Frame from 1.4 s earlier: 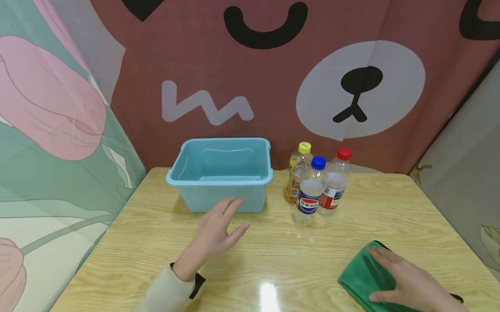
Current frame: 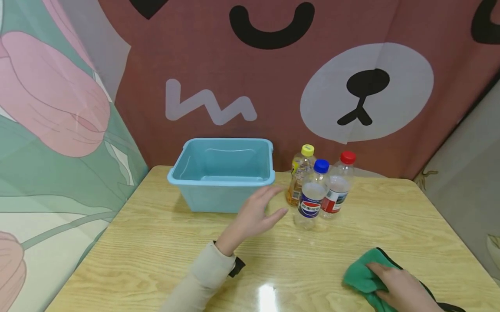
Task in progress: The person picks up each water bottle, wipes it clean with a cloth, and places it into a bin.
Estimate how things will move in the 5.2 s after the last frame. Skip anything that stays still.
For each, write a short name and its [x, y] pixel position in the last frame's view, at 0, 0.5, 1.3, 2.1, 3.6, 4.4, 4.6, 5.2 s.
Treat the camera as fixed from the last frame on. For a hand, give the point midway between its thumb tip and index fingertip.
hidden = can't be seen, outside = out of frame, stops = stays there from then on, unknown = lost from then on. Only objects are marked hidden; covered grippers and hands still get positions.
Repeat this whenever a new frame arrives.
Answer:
blue-capped Pepsi bottle: [312, 196] [312, 196] [313, 196] [305, 201] [293, 223] stops
green cloth: [380, 281] [385, 280] [391, 265] [389, 251] [337, 231] [322, 240] [320, 241] [315, 239]
left hand: [288, 199] [303, 183] [319, 181] [311, 186] [298, 208] stops
right hand: [373, 282] [384, 266] [391, 249] [397, 239] [343, 220] [332, 209] [326, 207] [310, 215]

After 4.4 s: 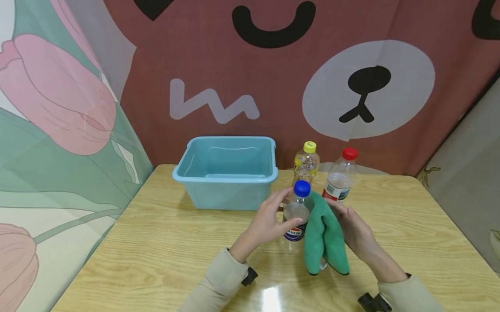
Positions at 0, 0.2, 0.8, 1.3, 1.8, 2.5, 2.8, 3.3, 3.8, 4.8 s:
green cloth: [324, 234] [323, 235] [318, 234] [315, 232] [317, 233] [315, 234] [314, 237] [312, 243] [311, 244] [326, 222]
right hand: [334, 204] [328, 202] [312, 210] [308, 211] [312, 214] [312, 209] [311, 214] [306, 218] [304, 218] [323, 203]

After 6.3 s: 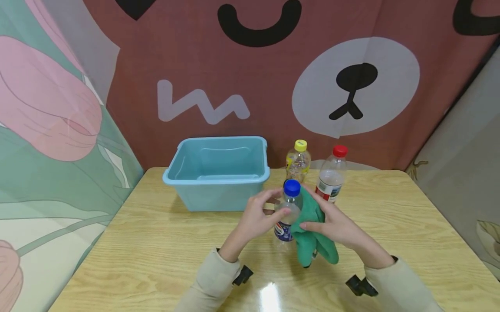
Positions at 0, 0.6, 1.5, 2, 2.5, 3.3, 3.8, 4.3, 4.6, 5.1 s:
green cloth: [312, 229] [309, 239] [313, 245] [322, 229] [324, 219] [319, 219] [316, 220] [314, 227] [312, 232] [310, 242]
right hand: [300, 203] [299, 214] [303, 220] [314, 208] [318, 200] [308, 198] [303, 200] [302, 205] [301, 209] [299, 218]

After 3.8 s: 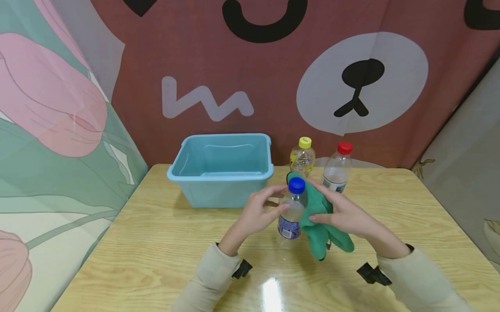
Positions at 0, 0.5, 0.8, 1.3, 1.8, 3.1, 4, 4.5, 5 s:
green cloth: [320, 218] [318, 224] [316, 229] [313, 240] [321, 244] [334, 219] [324, 221] [320, 223] [318, 229]
right hand: [307, 197] [306, 203] [305, 206] [303, 216] [310, 218] [325, 198] [312, 198] [306, 201] [307, 205]

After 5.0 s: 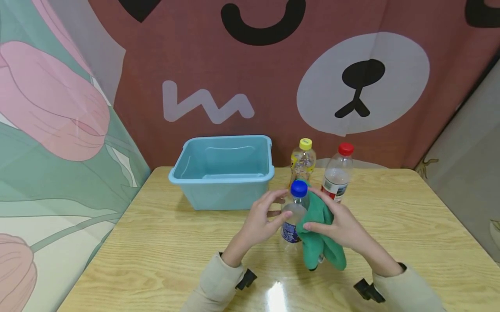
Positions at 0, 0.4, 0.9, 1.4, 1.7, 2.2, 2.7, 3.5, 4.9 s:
green cloth: [319, 231] [317, 237] [317, 244] [322, 245] [326, 239] [330, 229] [327, 226] [323, 229] [318, 246]
right hand: [307, 206] [307, 212] [306, 219] [312, 219] [315, 215] [319, 206] [312, 204] [308, 205] [305, 221]

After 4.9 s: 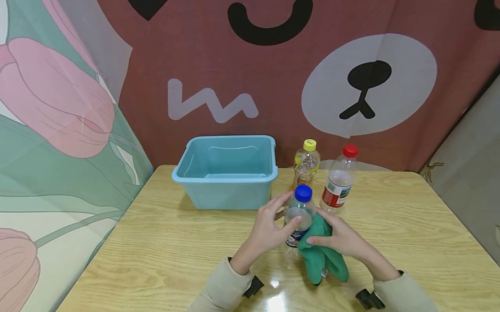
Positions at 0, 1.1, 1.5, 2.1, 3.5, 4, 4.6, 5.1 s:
blue-capped Pepsi bottle: [298, 223] [299, 222] [299, 222] [301, 223] [301, 221] [301, 223] [296, 223] [282, 221]
green cloth: [321, 248] [334, 233] [335, 229] [333, 225] [325, 239] [324, 246] [355, 245] [384, 249]
left hand: [300, 204] [298, 205] [298, 206] [298, 205] [303, 206] [302, 207] [296, 207] [283, 206]
right hand: [309, 222] [323, 212] [325, 209] [322, 205] [315, 214] [313, 221] [344, 226] [366, 233]

